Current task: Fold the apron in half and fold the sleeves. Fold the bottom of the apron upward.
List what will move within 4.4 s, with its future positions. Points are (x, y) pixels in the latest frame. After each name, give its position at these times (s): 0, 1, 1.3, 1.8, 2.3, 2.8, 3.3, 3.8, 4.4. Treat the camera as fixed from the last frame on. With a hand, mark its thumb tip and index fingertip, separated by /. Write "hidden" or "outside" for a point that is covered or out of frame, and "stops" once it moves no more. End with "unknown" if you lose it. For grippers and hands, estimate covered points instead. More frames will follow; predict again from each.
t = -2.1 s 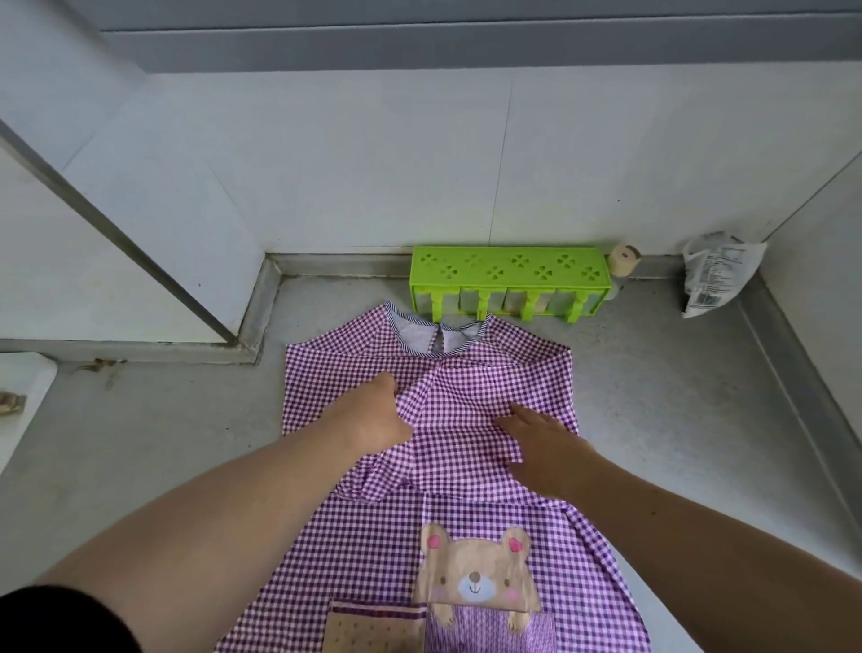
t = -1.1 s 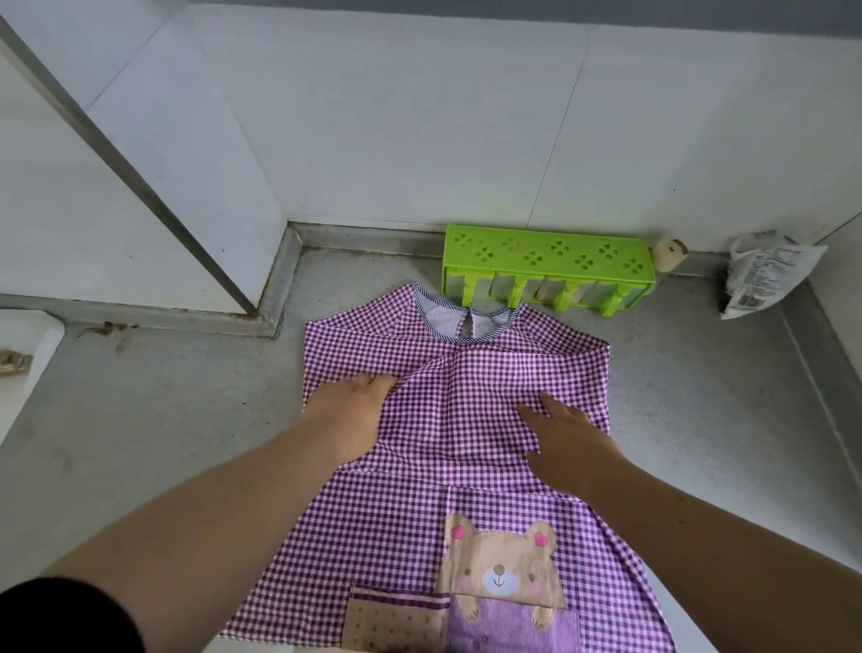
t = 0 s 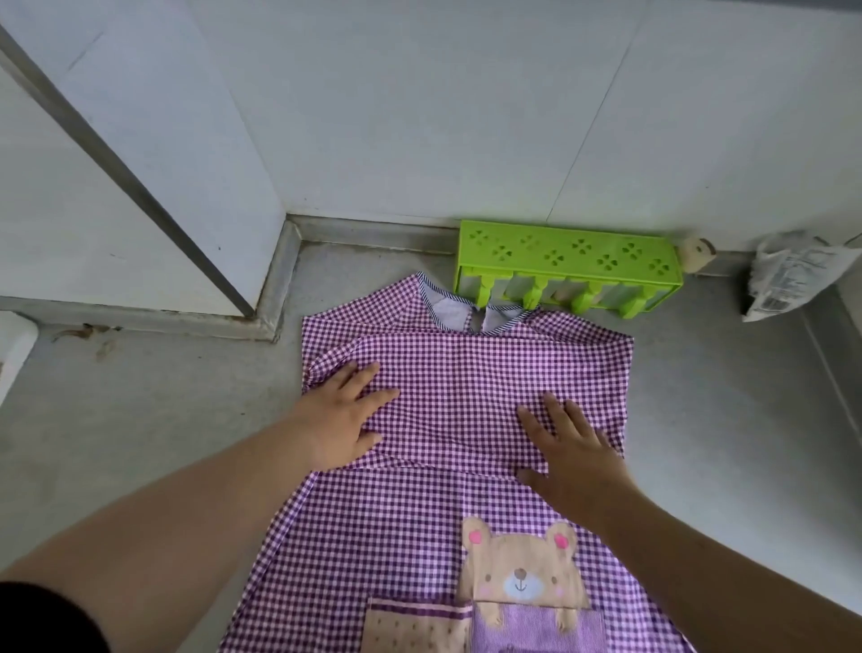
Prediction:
purple gingham apron: (461, 478) (460, 497) (465, 500) (454, 522) (468, 541) (460, 624) outside outside outside
left hand: (383, 430)/(396, 381) (312, 555)/(285, 478) (277, 636)/(235, 596) (251, 613)/(252, 606) (264, 629)/(258, 599) (259, 638)/(263, 589) outside outside outside
right hand: (514, 465)/(524, 397) (464, 600)/(464, 508) (469, 594)/(466, 509) (580, 643)/(611, 586) outside outside outside outside outside

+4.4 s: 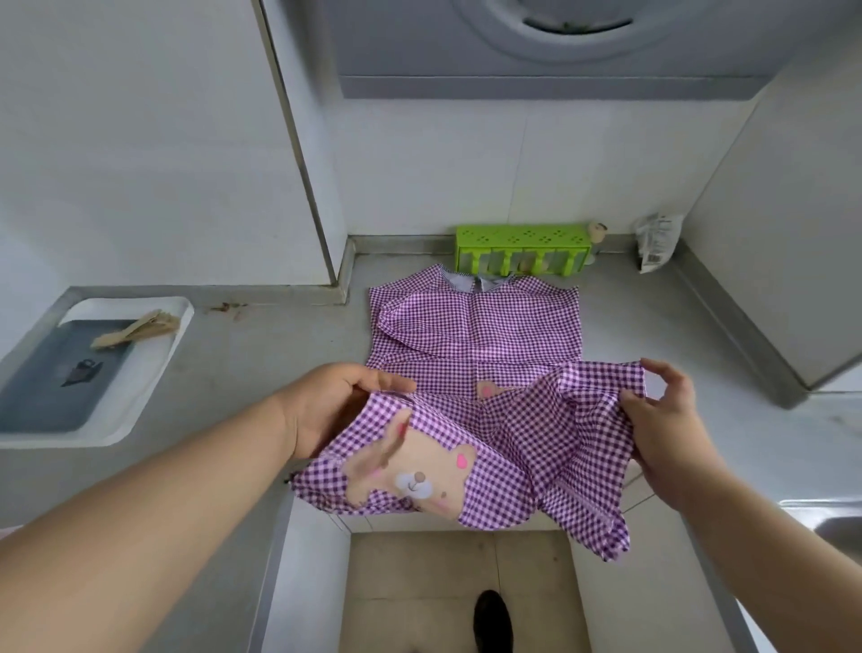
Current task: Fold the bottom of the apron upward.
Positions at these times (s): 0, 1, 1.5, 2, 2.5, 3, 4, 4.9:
purple gingham apron: (478, 404) (480, 389) (479, 407) (488, 385) (480, 391) (482, 356) (478, 353) (478, 349)
left hand: (388, 390)/(411, 396) (386, 404)/(415, 385) (376, 455)/(409, 444) (386, 373)/(393, 384) (378, 362)/(386, 372) (374, 283)/(380, 296) (385, 289)/(351, 279) (378, 437)/(397, 396)
right hand: (624, 395)/(636, 364) (599, 409)/(593, 406) (575, 485)/(565, 471) (636, 361)/(629, 367) (610, 371)/(609, 375) (600, 299)/(595, 306) (565, 295)/(577, 277) (467, 436)/(448, 431)

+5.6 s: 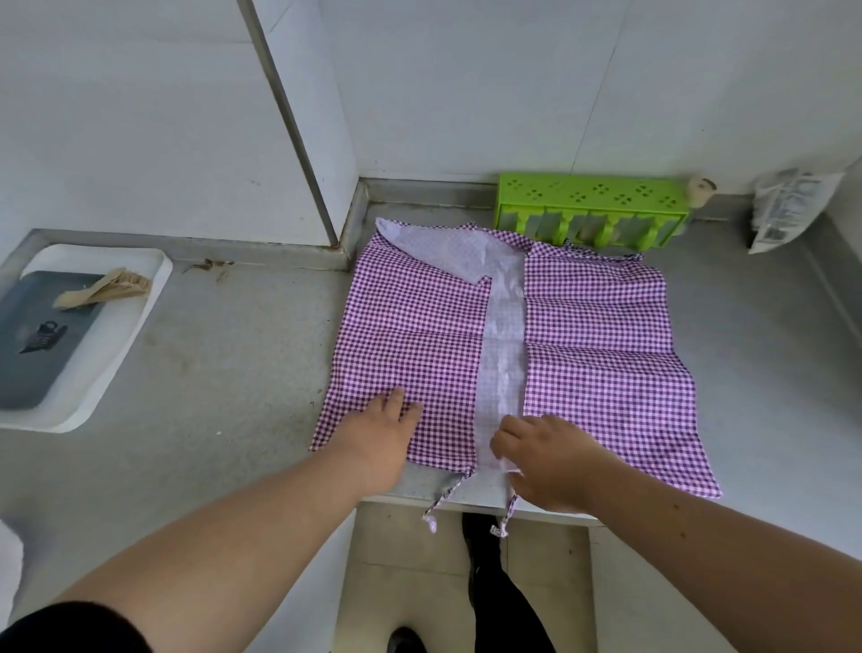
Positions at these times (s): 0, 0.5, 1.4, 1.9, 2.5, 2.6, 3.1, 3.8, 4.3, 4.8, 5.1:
purple gingham apron: (509, 361) (507, 358) (507, 393) (505, 450) (518, 370) (517, 359) (522, 355) (526, 363) stops
left hand: (395, 452)/(417, 397) (443, 457)/(462, 411) (386, 485)/(409, 474) (351, 472)/(365, 484) (410, 292)/(404, 301) (418, 278)/(406, 286) (432, 278)/(423, 279) (438, 292)/(428, 295) (460, 337)/(463, 320) (494, 330)/(492, 298) (475, 332)/(477, 309)
right hand: (505, 473)/(495, 450) (542, 473)/(512, 452) (589, 501)/(570, 482) (607, 525)/(593, 500) (607, 313)/(603, 315) (601, 304)/(596, 304) (589, 299)/(584, 299) (573, 297)/(578, 302) (546, 315)/(534, 292) (502, 298)/(493, 298) (499, 320)/(492, 312)

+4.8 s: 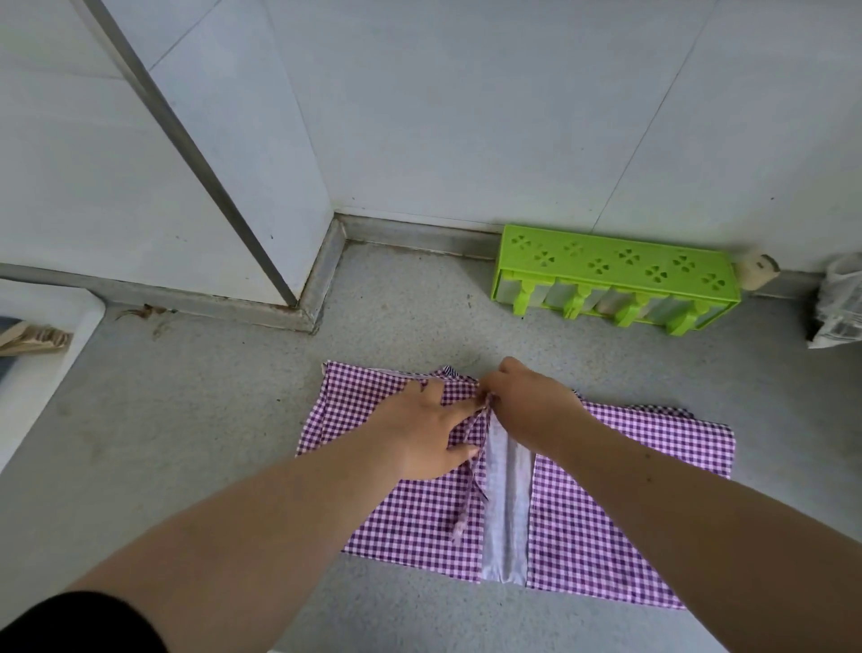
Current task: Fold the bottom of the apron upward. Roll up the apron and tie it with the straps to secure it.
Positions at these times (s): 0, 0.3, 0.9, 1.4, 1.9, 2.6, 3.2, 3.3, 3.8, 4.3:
purple gingham apron: (515, 485) (516, 486) (512, 486) (510, 482) (518, 481) (502, 469) (467, 483) (455, 483) (446, 489) (526, 526)
left hand: (477, 443)/(480, 392) (454, 438)/(460, 400) (466, 464)/(478, 389) (479, 469)/(488, 393) (453, 459)/(454, 387) (351, 458)/(308, 443) (321, 460)/(311, 416) (316, 443)/(307, 401) (329, 411)/(341, 351) (580, 602)/(585, 548)
right hand: (492, 393)/(481, 389) (485, 424)/(478, 411) (544, 334)/(545, 326) (526, 420)/(520, 391) (528, 453)/(532, 406) (476, 468)/(499, 407) (540, 519)/(566, 462) (540, 526)/(578, 473) (542, 548)/(561, 494) (637, 495)/(600, 526)

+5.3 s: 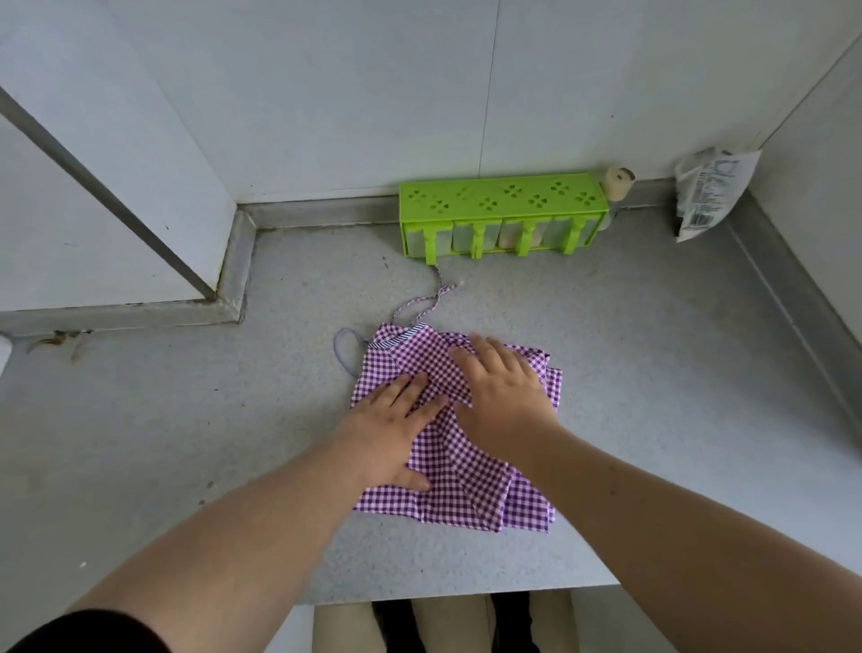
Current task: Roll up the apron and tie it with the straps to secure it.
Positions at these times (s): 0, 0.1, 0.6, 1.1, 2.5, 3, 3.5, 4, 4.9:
left hand: (431, 479)/(441, 387) (433, 478)/(439, 387) (446, 454)/(438, 374) (413, 396)/(410, 359) (300, 342)/(293, 323) (440, 473)/(446, 388) (397, 524)/(423, 440) (375, 515)/(423, 443) (381, 411)/(382, 410)
right hand: (459, 395)/(456, 339) (459, 376)/(465, 326) (498, 365)/(488, 359) (461, 406)/(470, 359) (466, 406)/(468, 359) (469, 441)/(479, 387) (485, 440)/(499, 379) (492, 516)/(479, 457) (491, 407)/(498, 391)

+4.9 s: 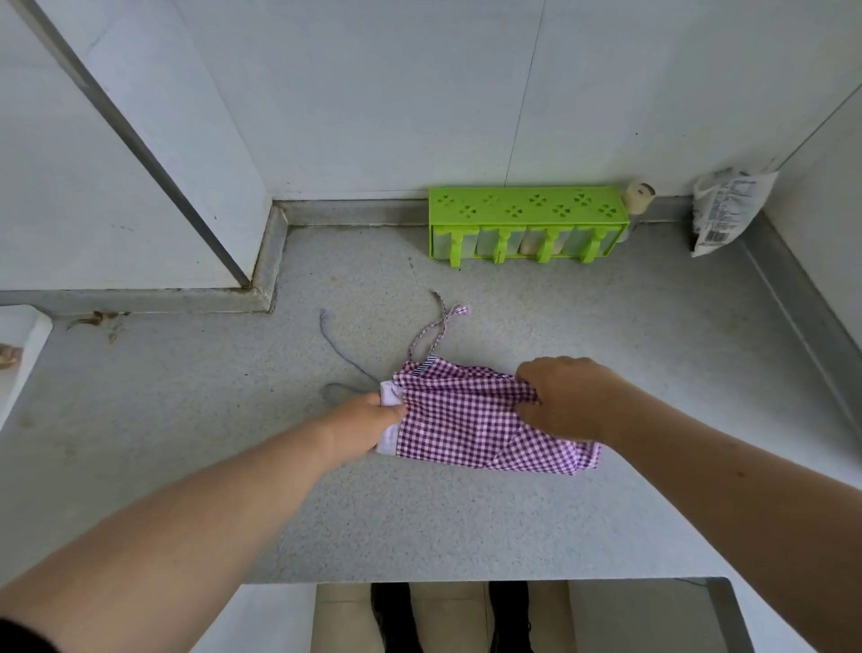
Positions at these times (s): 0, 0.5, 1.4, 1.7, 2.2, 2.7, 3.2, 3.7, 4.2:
purple gingham apron: (488, 420) (472, 412) (479, 419) (476, 420) (477, 425) (481, 426) (478, 431) (481, 425) (488, 427)
left hand: (407, 402)/(405, 402) (391, 378)/(383, 380) (423, 373)/(419, 380) (423, 369)/(419, 380) (425, 387)/(426, 381) (419, 391)/(423, 386) (419, 388)/(423, 386) stops
right hand: (514, 402)/(521, 387) (486, 371)/(490, 374) (501, 374)/(490, 373) (494, 367)/(502, 387) (512, 375)/(512, 383) (474, 371)/(453, 353) (440, 359)/(436, 354) (475, 358)/(470, 356) (441, 433)/(446, 406)

